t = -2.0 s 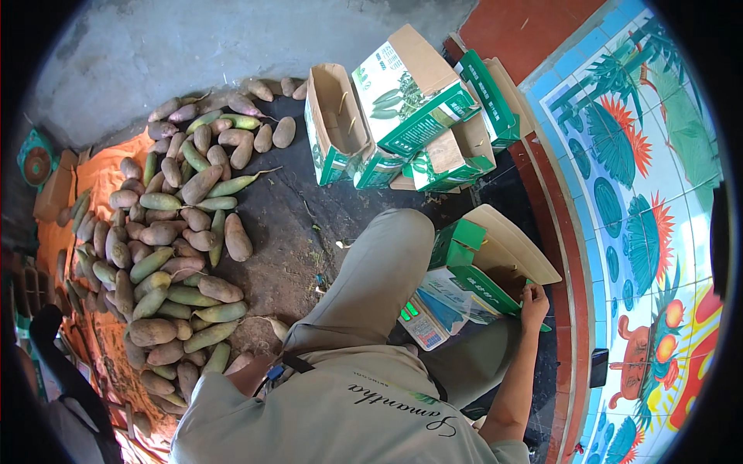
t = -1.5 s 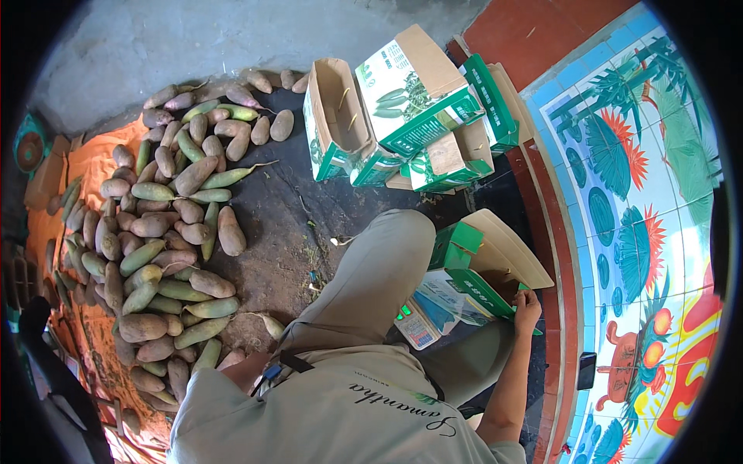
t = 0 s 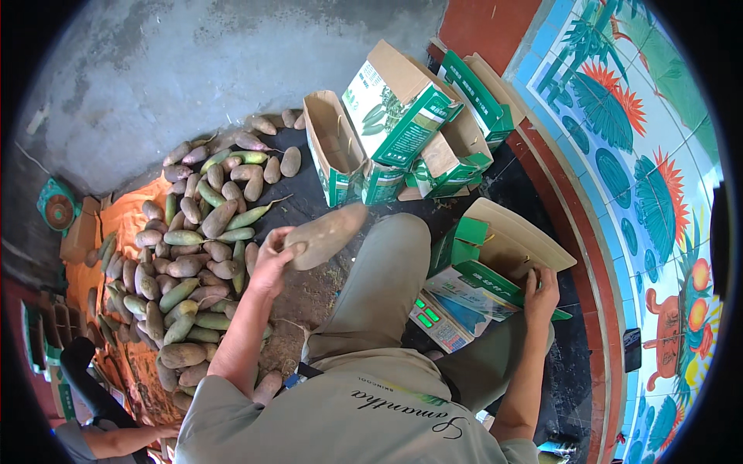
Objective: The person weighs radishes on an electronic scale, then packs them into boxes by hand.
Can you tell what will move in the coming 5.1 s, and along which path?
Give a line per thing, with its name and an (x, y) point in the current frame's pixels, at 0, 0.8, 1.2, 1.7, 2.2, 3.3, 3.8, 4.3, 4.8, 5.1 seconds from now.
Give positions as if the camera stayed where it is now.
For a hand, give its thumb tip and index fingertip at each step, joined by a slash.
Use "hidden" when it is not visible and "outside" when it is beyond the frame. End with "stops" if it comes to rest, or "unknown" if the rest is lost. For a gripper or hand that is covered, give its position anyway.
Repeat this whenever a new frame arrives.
large brown radish: (325, 235) (533, 266) (518, 274) hidden hidden hidden hidden hidden hidden hidden
brown oval radish: (233, 310) (233, 310) (233, 310) (233, 310) (253, 307) (247, 310) (264, 309) (371, 225) (491, 282) (541, 271)
left hand: (305, 247)/(298, 231) (368, 253)/(368, 233) (278, 304)/(273, 301) (246, 311)/(234, 294) (254, 317)/(248, 303) (247, 337)/(232, 319) (285, 313)/(280, 316) (363, 261)/(362, 239) (436, 293)/(439, 269) (296, 230)/(295, 221)
right hand: (537, 274)/(541, 267) (552, 276)/(564, 263) (542, 271)/(544, 269) (530, 273)/(530, 275) (533, 275)/(529, 281) (535, 272)/(530, 280) (532, 275)/(526, 281) (493, 275)/(494, 262) (528, 288)/(525, 274) (551, 275)/(567, 265)

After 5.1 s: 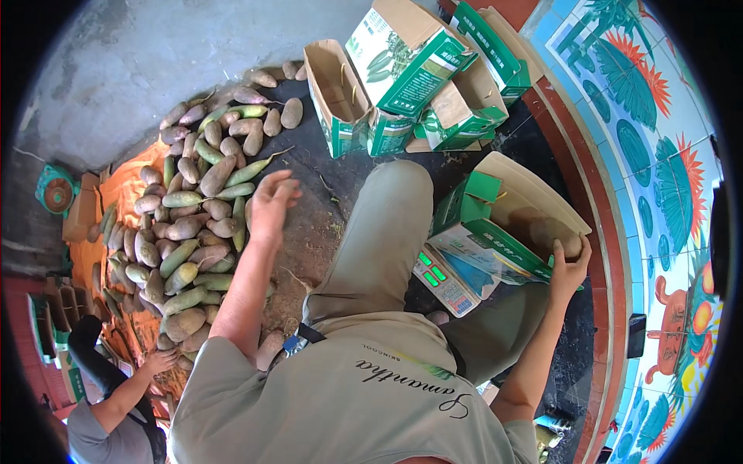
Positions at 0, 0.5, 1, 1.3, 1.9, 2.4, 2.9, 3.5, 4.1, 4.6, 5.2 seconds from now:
green radish: (242, 295) (242, 295) (242, 295) (242, 295) (242, 295) (242, 295) (242, 295) (242, 295) (261, 292) (237, 297) (268, 250)
left hand: (293, 183)/(292, 173) (267, 283)/(265, 279) (282, 282)/(279, 282) (278, 281)/(276, 283) (283, 298)/(279, 294) (273, 291)/(272, 289) (275, 287)/(276, 291) (278, 296)/(272, 293) (261, 304)/(255, 291) (264, 304)/(263, 293) (269, 250)/(254, 238)
right hand: (566, 243)/(583, 234) (550, 238)/(550, 237) (562, 245)/(562, 245) (564, 251)/(566, 251) (571, 256)/(572, 255) (572, 250)/(573, 247) (572, 254)/(574, 253) (599, 266)/(593, 264) (606, 295)/(599, 294) (604, 287)/(597, 287) (583, 260)/(584, 262)

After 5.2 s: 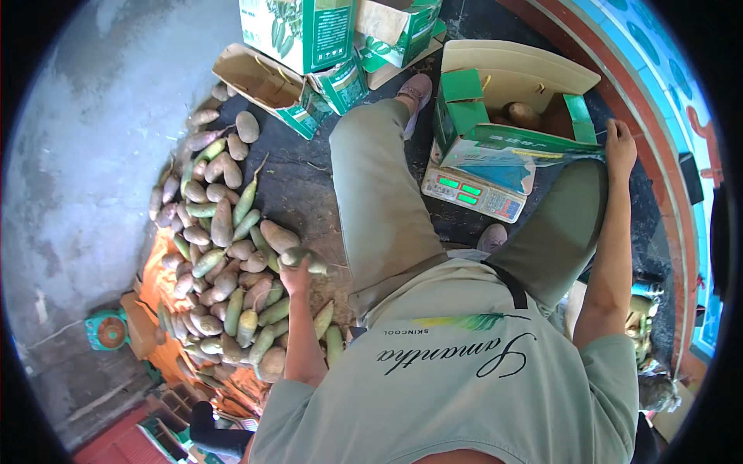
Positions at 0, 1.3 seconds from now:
green radish: (304, 260) (552, 104)
green and white cardboard box with open lid: (518, 111) (535, 117)
left hand: (308, 256)/(289, 252) (530, 110)/(524, 75)
right hand: (612, 120)/(614, 122) (587, 124)/(588, 128)

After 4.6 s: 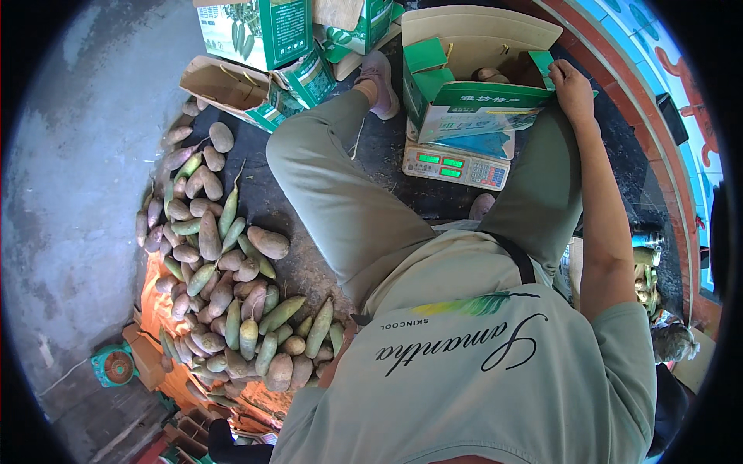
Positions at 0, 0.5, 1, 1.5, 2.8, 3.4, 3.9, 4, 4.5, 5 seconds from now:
pinkish-brown radish: hidden hidden hidden hidden hidden hidden (231, 224) (216, 163) (485, 68) (484, 68)
green and white cardboard box with open lid: (478, 77) (497, 85) (483, 81) (489, 82) (493, 84) (493, 80) (503, 78) (507, 77) (530, 67) (515, 64)
left hand: (334, 184)/(334, 188) (338, 308)/(337, 312) (323, 271)/(311, 268) (335, 279)/(322, 268) (323, 279)/(315, 279) (321, 278)/(313, 273) (241, 252)/(208, 254) (223, 196)/(186, 190) (480, 63)/(459, 35) (462, 99)/(454, 91)
right hand: (556, 69)/(555, 67) (569, 80)/(568, 77) (554, 70)/(554, 68) (557, 73)/(558, 71) (559, 76)/(559, 73) (558, 74)/(558, 72) (554, 75)/(554, 76) (555, 72)/(555, 71) (588, 85)/(586, 81) (539, 30)/(538, 12)

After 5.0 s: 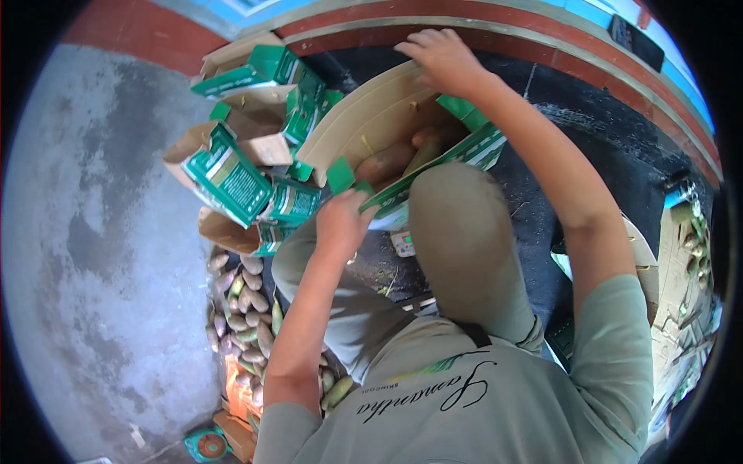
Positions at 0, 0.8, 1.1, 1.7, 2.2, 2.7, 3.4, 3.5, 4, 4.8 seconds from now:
green and white cardboard box with open lid: (401, 148) (544, 115) (594, 166) (614, 142) stops
green and white 'Green Radish' cardboard box: (255, 70) (255, 70) (255, 70) (255, 70) (255, 70) (255, 70) (255, 70) (253, 79) (295, 74) (382, 140)
green and white cardboard box with green side flaps: (269, 123) (269, 123) (269, 123) (269, 123) (270, 122) (273, 128) (249, 137) (249, 137) (253, 133) (262, 110)
left hand: (377, 210)/(368, 206) (514, 139)/(504, 131) (522, 126)/(521, 129) (305, 180)/(305, 176) (306, 136)/(288, 122) (303, 146)/(297, 148) (287, 156)/(283, 158) (287, 158)/(283, 160) (290, 154)/(287, 156) (296, 106)/(292, 106)
right hand: (424, 68)/(408, 49) (615, 77)/(615, 66) (656, 155)/(656, 155) (543, 104)/(543, 100) (407, 118)/(410, 115) (326, 107)/(329, 104) (269, 81)/(261, 61) (244, 82)/(228, 67) (300, 71)/(293, 59) (480, 141)/(460, 123)

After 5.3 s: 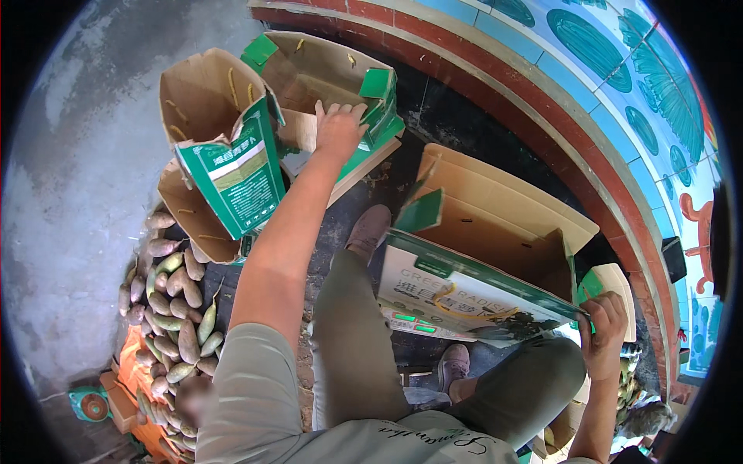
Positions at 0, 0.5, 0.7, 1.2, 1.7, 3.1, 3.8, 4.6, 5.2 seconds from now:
green and white 'Green Radish' cardboard box: (488, 253) (486, 270) (486, 271) (485, 279) (494, 252) (460, 270) stops
torn green and white cardboard box: (223, 142) (223, 142) (223, 142) (223, 142) (223, 142) (223, 142) (226, 122) (200, 129) (173, 158)
green and white cardboard box with green side flaps: (325, 93) (341, 89) (341, 89) (341, 89) (341, 89) (341, 89) (335, 78) (330, 84) (250, 73)
left hand: (366, 127)/(364, 109) (336, 206)/(331, 180) (311, 275)/(307, 259) (269, 337)/(267, 325) (269, 353)/(268, 344) (233, 315)/(215, 286) (276, 110)/(252, 69) (179, 122)/(170, 114) (128, 151)/(120, 152)
right hand: (583, 317)/(591, 306) (537, 329)/(536, 318) (542, 320)/(541, 312) (517, 323)/(515, 309) (544, 286)/(538, 274) (410, 361)/(417, 345) (372, 115)/(367, 103) (362, 90)/(365, 87) (254, 73)/(266, 69)

